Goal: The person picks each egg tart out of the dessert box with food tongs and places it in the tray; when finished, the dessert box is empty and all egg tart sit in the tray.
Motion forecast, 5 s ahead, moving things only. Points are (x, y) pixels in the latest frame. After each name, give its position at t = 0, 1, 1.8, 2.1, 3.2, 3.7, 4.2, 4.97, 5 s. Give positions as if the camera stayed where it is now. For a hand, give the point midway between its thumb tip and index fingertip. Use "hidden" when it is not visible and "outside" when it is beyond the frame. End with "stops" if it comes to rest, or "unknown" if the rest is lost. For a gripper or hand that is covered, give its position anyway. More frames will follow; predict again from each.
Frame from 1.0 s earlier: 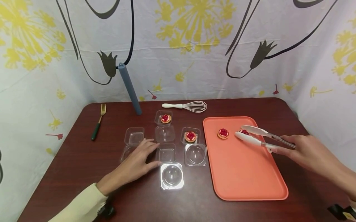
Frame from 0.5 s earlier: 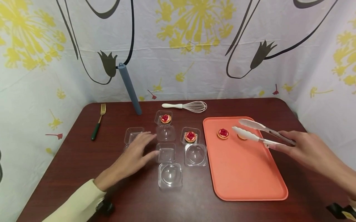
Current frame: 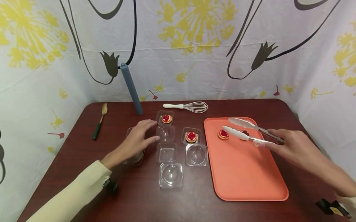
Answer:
white-tipped metal food tongs: (254, 133) (235, 130) (201, 122) (191, 119) (181, 114) (181, 114) (187, 111) (212, 115) (213, 115)
egg tart with red topping: (167, 119) (167, 119) (167, 119) (167, 119) (166, 118) (166, 116) (170, 112) (192, 114) (193, 114)
left hand: (161, 130) (164, 116) stops
right hand: (265, 139) (245, 137) (211, 126) (203, 124) (192, 118) (190, 119) (201, 116) (221, 117) (222, 117)

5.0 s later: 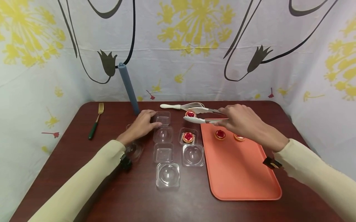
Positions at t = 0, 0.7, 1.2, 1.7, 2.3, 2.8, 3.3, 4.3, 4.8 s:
white-tipped metal food tongs: (210, 116) (227, 125) (241, 136) (251, 152) (252, 159) (252, 159) (253, 159) (243, 154) (230, 153)
egg tart with red topping: (190, 115) (204, 122) (217, 131) (225, 145) (226, 152) stops
left hand: (162, 117) (161, 118) (160, 117) (160, 118) (160, 118) (160, 118) (160, 117) (184, 132) (187, 134)
right hand: (219, 118) (238, 128) (253, 141) (264, 158) (264, 165) (263, 166) (265, 165) (256, 160) (243, 156)

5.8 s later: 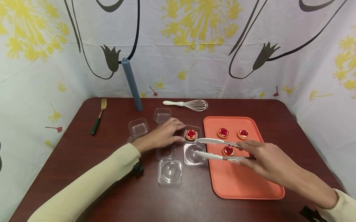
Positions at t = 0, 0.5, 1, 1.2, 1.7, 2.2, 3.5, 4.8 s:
white-tipped metal food tongs: (226, 151) (222, 136) (213, 131) (212, 131) (210, 130) (208, 130) (243, 130) (274, 155)
egg tart with red topping: (191, 134) (191, 134) (191, 134) (191, 134) (191, 134) (191, 134) (217, 127) (245, 148)
right hand: (238, 154) (234, 142) (227, 137) (227, 137) (222, 136) (221, 136) (252, 133) (289, 162)

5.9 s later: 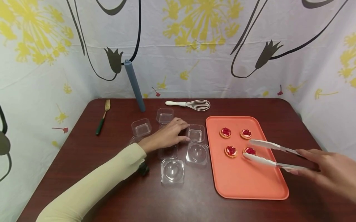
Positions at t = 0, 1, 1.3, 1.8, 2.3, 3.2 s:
white-tipped metal food tongs: (280, 157) (274, 137) (278, 132) (282, 129) (285, 130) (286, 135)
left hand: (193, 132) (193, 131) (189, 131) (179, 132) (173, 132) (168, 131)
right hand: (296, 162) (285, 144) (287, 139) (289, 136) (289, 137) (289, 140)

